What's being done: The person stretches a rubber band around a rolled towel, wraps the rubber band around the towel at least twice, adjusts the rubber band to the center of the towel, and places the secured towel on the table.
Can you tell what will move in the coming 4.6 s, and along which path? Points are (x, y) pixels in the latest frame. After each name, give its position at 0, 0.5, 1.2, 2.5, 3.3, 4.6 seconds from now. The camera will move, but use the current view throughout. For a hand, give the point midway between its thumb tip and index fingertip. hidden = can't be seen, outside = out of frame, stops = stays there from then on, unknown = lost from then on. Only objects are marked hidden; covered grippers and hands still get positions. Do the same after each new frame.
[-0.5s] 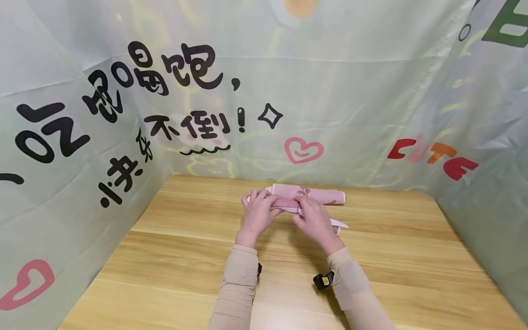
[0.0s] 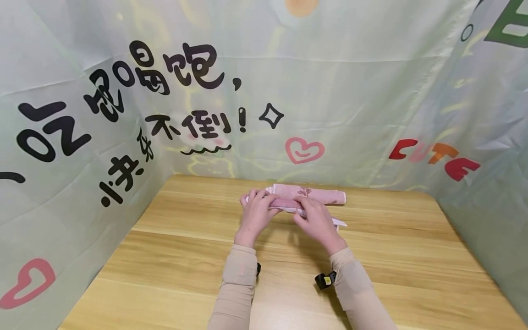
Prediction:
rolled pink towel with rubber band: (290, 205) (289, 203) (292, 200) (301, 197) (303, 199) (303, 202)
right hand: (300, 206) (302, 205) (318, 203) (334, 202) (330, 206) (330, 210)

